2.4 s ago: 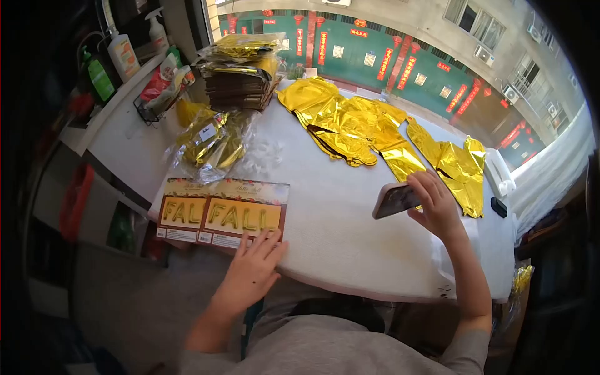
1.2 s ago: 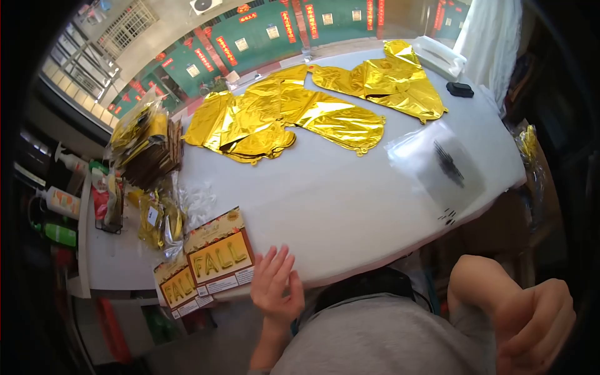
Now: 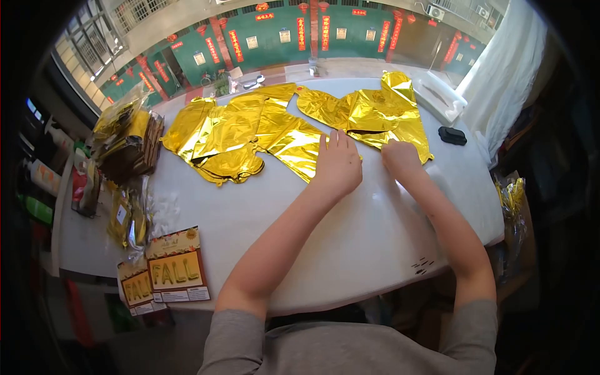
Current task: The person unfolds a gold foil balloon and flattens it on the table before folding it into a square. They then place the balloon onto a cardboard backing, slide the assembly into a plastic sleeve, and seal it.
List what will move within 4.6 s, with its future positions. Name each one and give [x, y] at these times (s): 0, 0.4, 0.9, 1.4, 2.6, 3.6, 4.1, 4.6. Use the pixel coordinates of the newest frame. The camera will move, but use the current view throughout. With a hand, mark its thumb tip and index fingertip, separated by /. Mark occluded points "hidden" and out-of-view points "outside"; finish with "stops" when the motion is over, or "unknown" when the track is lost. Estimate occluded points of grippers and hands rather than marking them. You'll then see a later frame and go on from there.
gold foil letter A balloon: [373, 112] [375, 113] [431, 83] [491, 48] [362, 255] [302, 230] [320, 246] [320, 246]
gold foil letter F balloon: [279, 129] [279, 129] [279, 129] [279, 129] [279, 129] [279, 129] [291, 137] [295, 137]
left hand: [358, 163]/[348, 139] [349, 142]/[345, 124] [345, 141]/[343, 126] [344, 140]/[343, 126] [367, 227]/[370, 189] [244, 213]/[227, 186] [317, 237]/[305, 209] [322, 202]/[314, 185]
right hand: [387, 156]/[390, 154] [389, 144]/[396, 146] [466, 65]/[463, 71] unknown

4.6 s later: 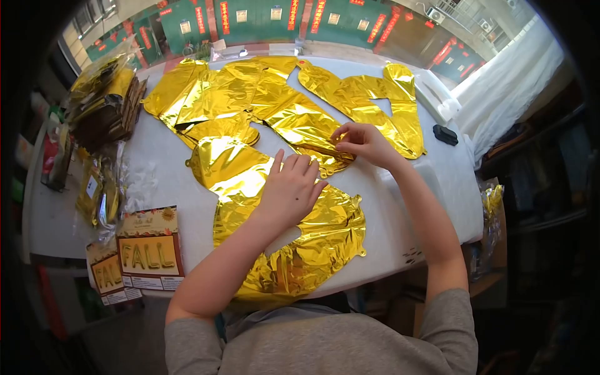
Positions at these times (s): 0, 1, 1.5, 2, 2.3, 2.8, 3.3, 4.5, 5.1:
gold foil letter F balloon: [291, 112] [287, 110] [286, 110] [295, 80] [327, 25] [413, 47] [345, 206] [276, 265] [303, 254]
left hand: [321, 184]/[313, 165] [307, 176]/[309, 154] [304, 175]/[312, 151] [309, 175]/[307, 159] [309, 176]/[307, 159] [326, 171]/[324, 145] [235, 126]/[263, 115] [222, 188]/[237, 163] [222, 215]/[230, 192]
right hand: [336, 148]/[334, 144] [339, 159]/[338, 154] [336, 144]/[344, 152] [366, 69]/[355, 71] [434, 17]/[430, 17] [451, 15]/[430, 4] [407, 301]/[402, 305] [366, 261]/[362, 256] [397, 238]/[396, 234]

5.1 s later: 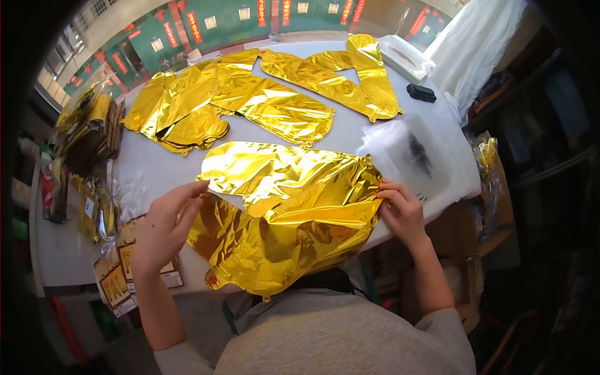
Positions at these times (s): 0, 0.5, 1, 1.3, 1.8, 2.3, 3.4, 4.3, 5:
gold foil letter F balloon: [286, 230] [297, 220] stops
clear plastic sleeves: [412, 155] [412, 155] [432, 153] [441, 155] [438, 156] [425, 159] [422, 162] [435, 159] [435, 159]
left hand: [198, 201]/[203, 179] [244, 247]/[250, 219] [241, 245]/[242, 218] [242, 246]/[243, 218] [246, 244]/[248, 215] [390, 208]/[390, 179] [385, 233]/[387, 205] [239, 244]/[238, 214] [237, 239]/[233, 210]
right hand: [383, 201]/[382, 196] [399, 202]/[391, 188] [400, 174]/[396, 154] [395, 181]/[396, 155] [412, 161]/[423, 146] [441, 134]/[455, 139] [437, 150]/[443, 140] [373, 207]/[369, 191] [383, 197]/[374, 185]

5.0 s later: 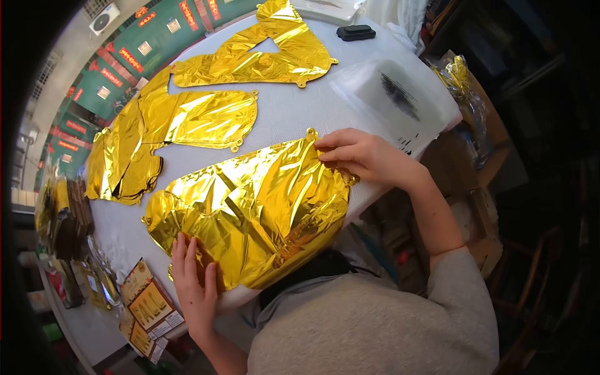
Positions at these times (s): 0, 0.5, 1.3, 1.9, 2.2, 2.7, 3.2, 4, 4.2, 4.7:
gold foil letter F balloon: [258, 217] [259, 218] [254, 221] [240, 226] stops
gold foil letter L balloon: [122, 159] [122, 159] [122, 159] [122, 159] [122, 159] [124, 160] [128, 158] [131, 117] [106, 76] outside
gold foil letter L balloon: hidden hidden hidden hidden hidden hidden hidden [100, 181] [100, 181] [120, 129]
left hand: [207, 265]/[193, 240] [202, 267]/[186, 243] [199, 267]/[179, 244] [168, 241]/[151, 221] [140, 198]/[136, 190] [140, 205]/[128, 192] [139, 204]/[133, 197] [144, 200]/[145, 195] [145, 199]/[141, 189] [145, 197]/[140, 188]
right hand: [339, 167]/[322, 158] [344, 170]/[326, 159] [340, 170]/[324, 158] [233, 159]/[223, 154] [160, 183]/[160, 176] [154, 180]/[153, 175] [148, 174]/[150, 165] [102, 87]/[99, 94] [112, 8]/[102, 16] unknown

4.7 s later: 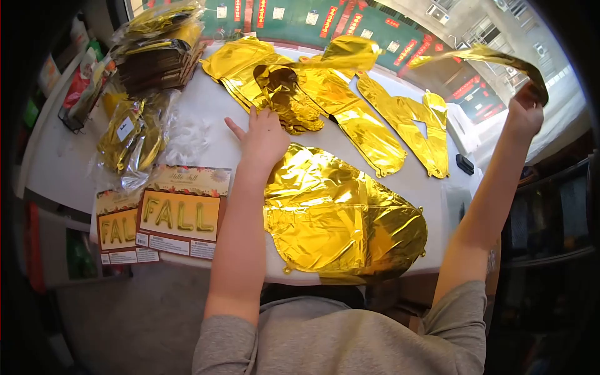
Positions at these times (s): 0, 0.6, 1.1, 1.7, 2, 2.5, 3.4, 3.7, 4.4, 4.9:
gold foil letter L balloon: [483, 56] [421, 180] [434, 218] [452, 230] [370, 225] [335, 214] [325, 216] stops
gold foil letter L balloon: [314, 67] [307, 96] stops
left hand: [274, 130]/[271, 119] [292, 126]/[275, 102] [391, 190]/[393, 183] [402, 190]/[414, 189] [318, 249]/[333, 257] [290, 273]/[305, 258] [250, 247]/[256, 231] [250, 250]/[257, 232] [250, 251]/[258, 232] [263, 256]/[275, 233]
right hand: [537, 95]/[534, 80] [511, 167]/[510, 159] [528, 210]/[528, 202] [539, 247]/[541, 237] [486, 262]/[485, 256] [426, 249]/[423, 244] [360, 256]/[352, 238] [364, 256]/[356, 240] unknown

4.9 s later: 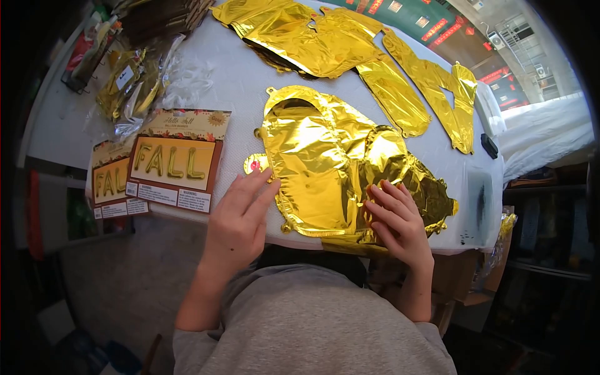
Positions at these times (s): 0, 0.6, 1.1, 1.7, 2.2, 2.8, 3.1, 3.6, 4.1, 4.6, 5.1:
gold foil letter L balloon: [339, 171] [341, 172] [342, 173] [342, 173] [341, 173] [335, 175] [334, 174] [335, 172] [357, 162] [353, 169] [354, 171]
left hand: [259, 211]/[275, 184] [266, 162]/[270, 143] [271, 180]/[285, 159] [281, 186]/[285, 155] [281, 187]/[286, 154] [307, 235]/[326, 222] [308, 233]/[324, 220] [309, 234]/[326, 219] [308, 236]/[324, 219] [296, 230]/[290, 211] [295, 231]/[288, 218]

